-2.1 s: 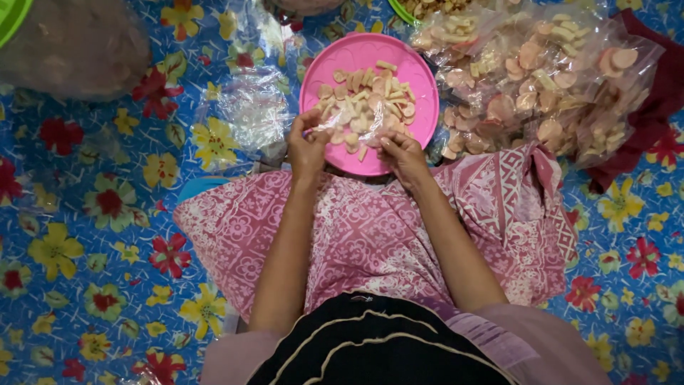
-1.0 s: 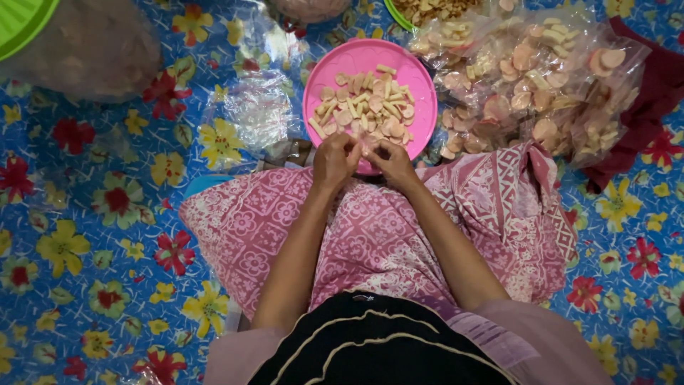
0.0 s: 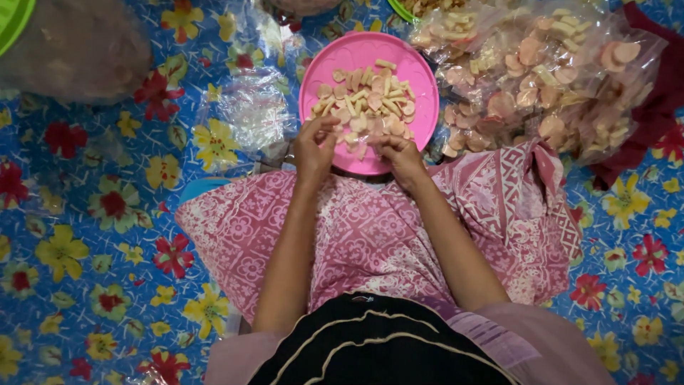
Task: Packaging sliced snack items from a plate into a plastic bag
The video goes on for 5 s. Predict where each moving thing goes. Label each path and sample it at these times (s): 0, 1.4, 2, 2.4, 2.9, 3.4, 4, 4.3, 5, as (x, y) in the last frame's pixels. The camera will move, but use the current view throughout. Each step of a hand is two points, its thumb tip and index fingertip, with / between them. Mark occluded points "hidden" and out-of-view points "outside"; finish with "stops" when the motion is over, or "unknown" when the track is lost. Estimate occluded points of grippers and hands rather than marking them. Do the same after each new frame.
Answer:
round pink snack slice: hidden hidden (392, 128) (395, 126) (370, 138) (362, 145) hidden hidden hidden
left hand: (336, 137)/(339, 121) (353, 149)/(351, 138) (349, 138)/(345, 128) (350, 140)/(348, 129) (358, 147)/(356, 136) (368, 159)/(363, 138) (365, 151)/(366, 133) (353, 143)/(354, 129) (352, 142)/(352, 129)
right hand: (378, 151)/(371, 141) (369, 159)/(364, 147) (382, 136)/(392, 119) (379, 129)/(392, 112) (378, 137)/(378, 126) (373, 141)/(372, 135) (368, 145)/(372, 139) (382, 133)/(382, 128) (383, 132)/(392, 126)

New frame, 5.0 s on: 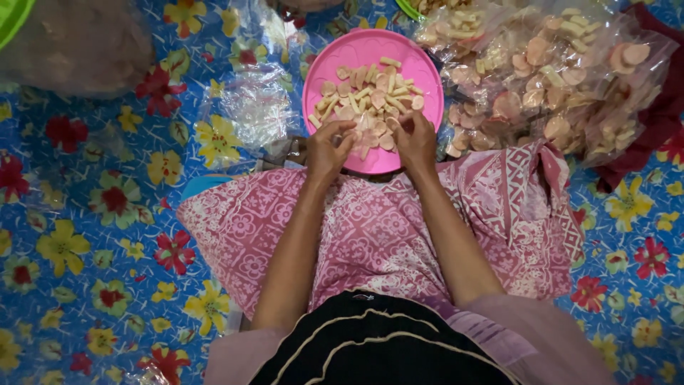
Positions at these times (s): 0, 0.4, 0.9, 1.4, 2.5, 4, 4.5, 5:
small clear plastic bag: (366, 136) (367, 139) (369, 138) (371, 134) (345, 122) (361, 128) (366, 128) (365, 134)
round pink snack slice: (393, 124) (383, 134) (374, 137) hidden hidden hidden hidden hidden
round pink snack slice: hidden hidden hidden hidden (395, 131) (372, 128) hidden hidden
left hand: (358, 138)/(358, 125) (361, 141)/(360, 125) (369, 152)/(367, 129) (372, 149)/(369, 124) (344, 124)/(312, 94) (363, 137)/(353, 109) (359, 127)/(345, 105) (356, 146)/(354, 129)
right hand: (388, 128)/(398, 122) (385, 136)/(392, 128) (382, 138)/(386, 130) (384, 132)/(388, 127) (391, 138)/(392, 126) (385, 127)/(385, 122) (382, 131)/(388, 119) (374, 144)/(376, 130)

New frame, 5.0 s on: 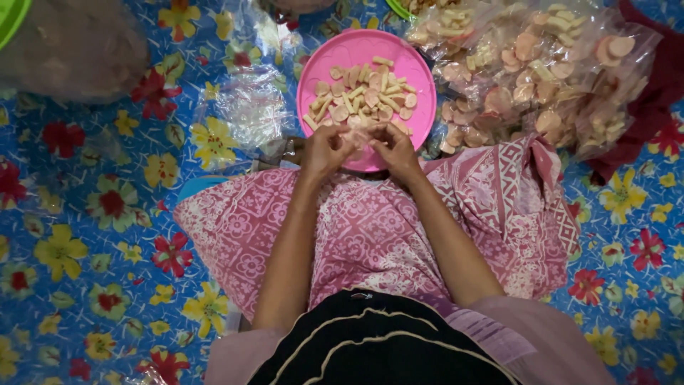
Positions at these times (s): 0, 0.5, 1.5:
left hand: (351, 146)/(349, 130) (363, 143)/(358, 132) (352, 131)/(353, 130)

